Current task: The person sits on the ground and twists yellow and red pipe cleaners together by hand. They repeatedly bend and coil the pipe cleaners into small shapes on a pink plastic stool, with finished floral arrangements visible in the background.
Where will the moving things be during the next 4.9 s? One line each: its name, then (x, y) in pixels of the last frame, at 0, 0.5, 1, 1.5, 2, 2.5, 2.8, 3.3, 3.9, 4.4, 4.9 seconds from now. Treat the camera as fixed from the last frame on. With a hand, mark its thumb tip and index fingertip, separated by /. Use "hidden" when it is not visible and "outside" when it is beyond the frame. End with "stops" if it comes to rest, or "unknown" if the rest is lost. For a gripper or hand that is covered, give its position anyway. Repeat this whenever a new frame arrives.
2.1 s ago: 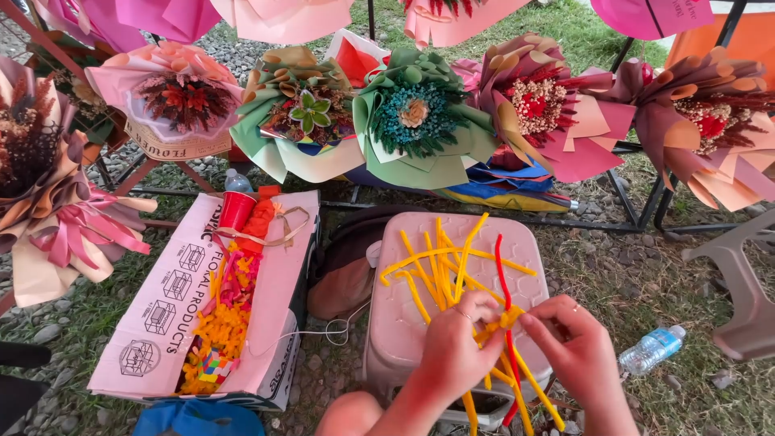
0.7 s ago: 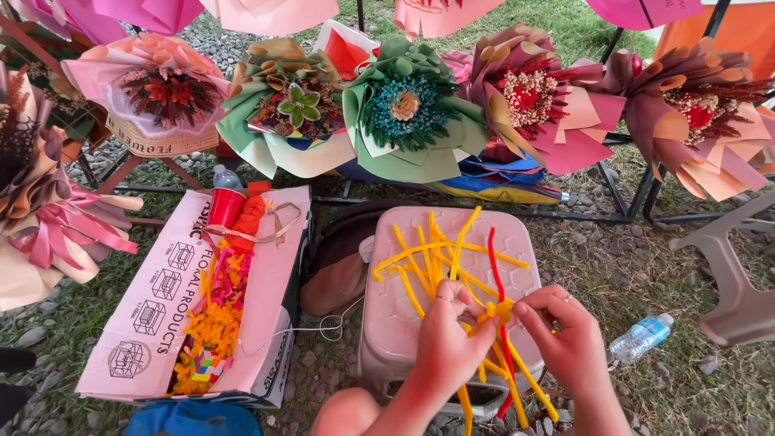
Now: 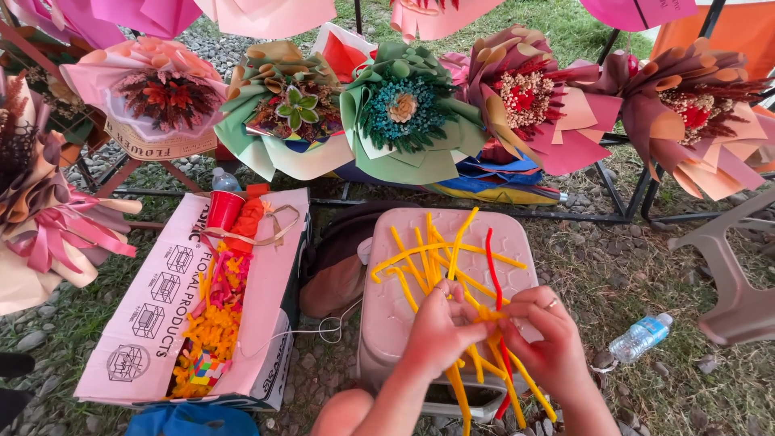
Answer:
yellow pipe cleaner: (490, 319) (496, 321) (490, 301) (486, 300) (482, 317) (491, 328) (493, 327) (503, 351) (507, 341) (498, 344) (505, 362)
left hand: (496, 323)/(464, 302) (503, 330)/(469, 312) (495, 310)/(488, 285) (483, 303)/(476, 292) (485, 325)/(482, 313) (492, 335)/(490, 321) (492, 328)/(499, 326) (505, 349)/(509, 335) (509, 339)/(510, 333) (489, 335)/(494, 329) (506, 364)/(507, 356)
right hand: (502, 322)/(502, 317) (504, 317)/(505, 316) (496, 313)/(498, 302) (499, 323)/(501, 292) (492, 333)/(488, 326) (507, 333)/(504, 331) (510, 331)/(509, 332) (517, 361)/(522, 344) (526, 345)/(520, 343) (513, 358)/(512, 334) (518, 359)/(509, 368)

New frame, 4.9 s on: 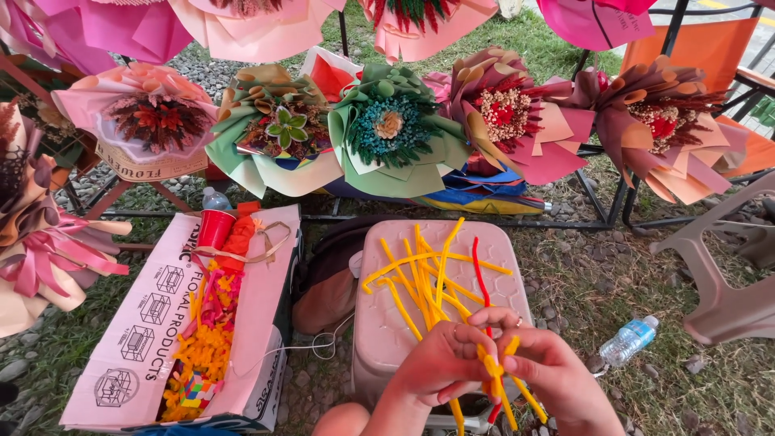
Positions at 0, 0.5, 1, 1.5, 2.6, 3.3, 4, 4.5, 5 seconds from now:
yellow pipe cleaner: (493, 365) (485, 349) (485, 353) (485, 327) (454, 309) (176, 362) hidden hidden hidden
yellow pipe cleaner: hidden hidden hidden hidden hidden hidden (414, 333) (383, 334) (441, 327)
left hand: (494, 367)/(495, 359) (484, 343)/(485, 344) (484, 354)/(491, 352) (484, 336)/(487, 314) (439, 306)/(448, 302) (164, 383)/(162, 362) (413, 303)/(398, 314) (394, 294)/(405, 310) (436, 335)/(440, 355)
right hand: (503, 360)/(496, 370) (505, 355)/(505, 341) (504, 354)/(497, 347) (491, 346)/(492, 319) (520, 312)/(506, 303) (518, 289)/(506, 285) (444, 330)/(434, 314) (429, 329)/(423, 312) (476, 325)/(469, 326)

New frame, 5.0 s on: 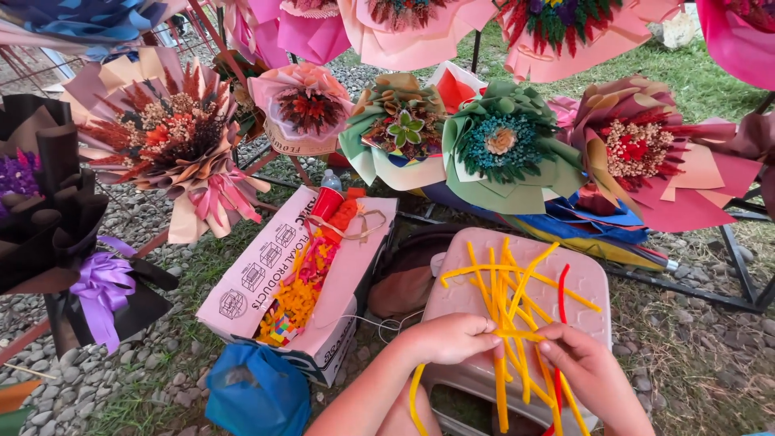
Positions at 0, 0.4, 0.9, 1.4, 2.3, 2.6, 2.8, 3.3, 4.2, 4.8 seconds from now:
yellow pipe cleaner: (506, 334) (513, 352) (505, 353) (507, 355) (561, 340) (542, 342) (539, 345) (540, 358) (531, 352) (534, 352)
left hand: (499, 337)/(499, 357) (502, 343)/(501, 348) (491, 348)/(476, 361) (508, 350)/(494, 357) (549, 353)/(551, 340) (539, 352)/(539, 342) (534, 357)/(533, 352) (534, 374)/(530, 373) (533, 363)/(536, 360) (526, 353)/(527, 351)
right hand: (544, 345)/(536, 345) (533, 368)/(522, 368) (523, 359)/(521, 362) (510, 368)/(508, 371) (564, 351)/(562, 344) (544, 353)/(543, 351) (543, 353)/(542, 356) (545, 358)/(543, 363) (536, 380)/(535, 345) (535, 383)/(535, 338)

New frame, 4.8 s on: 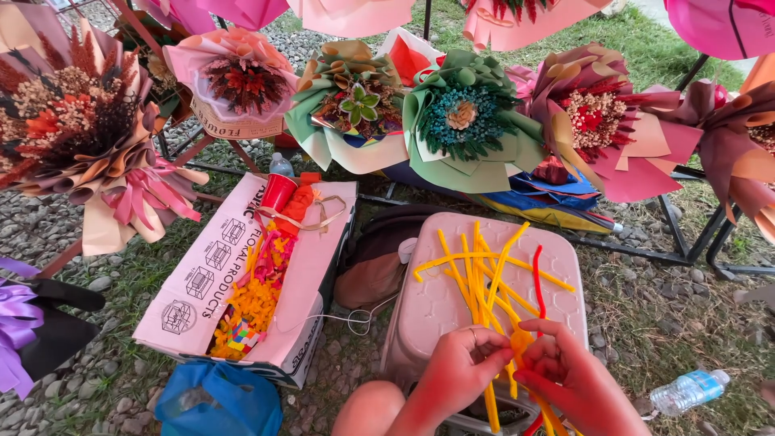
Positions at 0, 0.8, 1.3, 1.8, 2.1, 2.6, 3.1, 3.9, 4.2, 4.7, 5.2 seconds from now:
yellow pipe cleaner: (519, 346) (524, 362) (525, 380) (537, 397) (525, 380) (520, 373) (494, 350) (521, 343) (508, 343) (495, 331) (521, 363)
red pipe cleaner: (542, 315) (542, 315) (542, 315) (542, 315) (561, 336) stops
left hand: (514, 351)/(513, 348) (527, 374)/(524, 370) (522, 374)/(512, 379) (528, 389)/(526, 381) (524, 396)/(523, 398) (529, 390)/(528, 391) (494, 352)/(490, 341) (512, 348)/(513, 335) (515, 351)/(511, 351) (498, 341)/(500, 330) (521, 371)/(513, 370)
right hand: (521, 377)/(517, 329) (531, 365)/(532, 372) (529, 362)/(535, 372) (536, 373)/(542, 378) (525, 382)/(533, 389) (527, 382)/(522, 372) (513, 378)/(508, 381) (550, 353)/(535, 338) (525, 358)/(521, 334) (508, 378)/(506, 335) (535, 370)/(543, 381)

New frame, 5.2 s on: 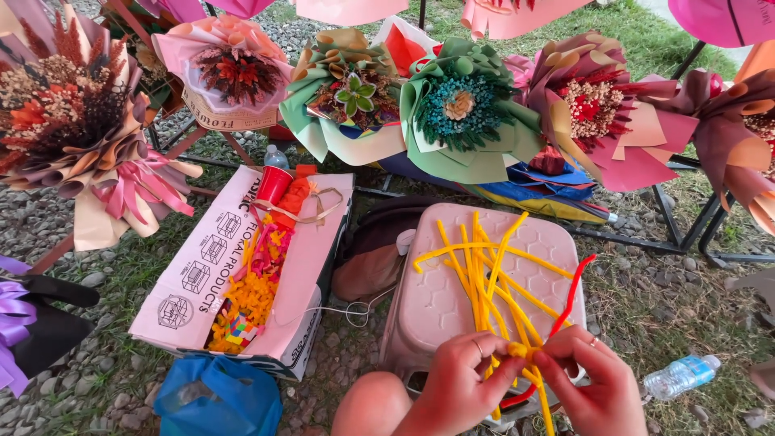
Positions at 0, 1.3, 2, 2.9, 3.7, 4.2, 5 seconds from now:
yellow pipe cleaner: (522, 351) (528, 366) (517, 340) (497, 334) (489, 329) (476, 323) (507, 334)
left hand: (522, 360)/(515, 359) (523, 375)/(531, 379) (518, 347)/(515, 348) (501, 337)/(494, 330) (485, 333)/(484, 323) (462, 321)/(466, 309) (485, 342)/(497, 327)
right hand: (536, 358)/(543, 369) (549, 383)/(536, 372) (521, 386)/(531, 337) (513, 362)/(511, 355) (505, 355)/(501, 354) (493, 348)/(490, 362) (521, 337)/(528, 341)

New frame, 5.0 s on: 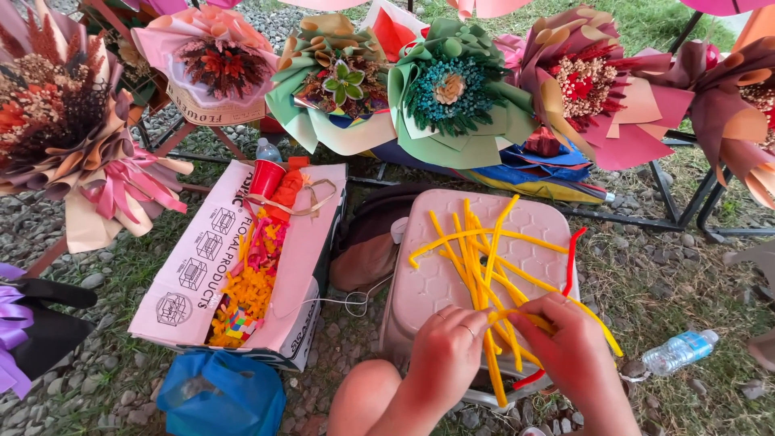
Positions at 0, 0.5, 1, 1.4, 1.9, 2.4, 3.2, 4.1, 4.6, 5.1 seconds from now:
yellow pipe cleaner: (499, 317) (510, 304) (492, 305) (478, 303) (506, 329) (514, 356) (515, 358) (482, 302) stops
left hand: (477, 327)/(488, 311) (489, 324)/(499, 306) (487, 314)/(491, 302) (480, 310)/(483, 296) (508, 337)/(508, 329) (509, 362)/(515, 362) (512, 365)/(518, 364) (477, 298)/(483, 294) (486, 308)/(490, 302) (482, 307)/(480, 302)
right hand: (514, 319)/(521, 323) (532, 312)/(512, 304) (504, 321)/(502, 308) (495, 333)/(484, 310) (524, 328)/(529, 338) (531, 355)/(517, 350) (547, 367)/(526, 360) (514, 336)/(495, 326) (527, 311)/(536, 296) (511, 323)/(511, 325)

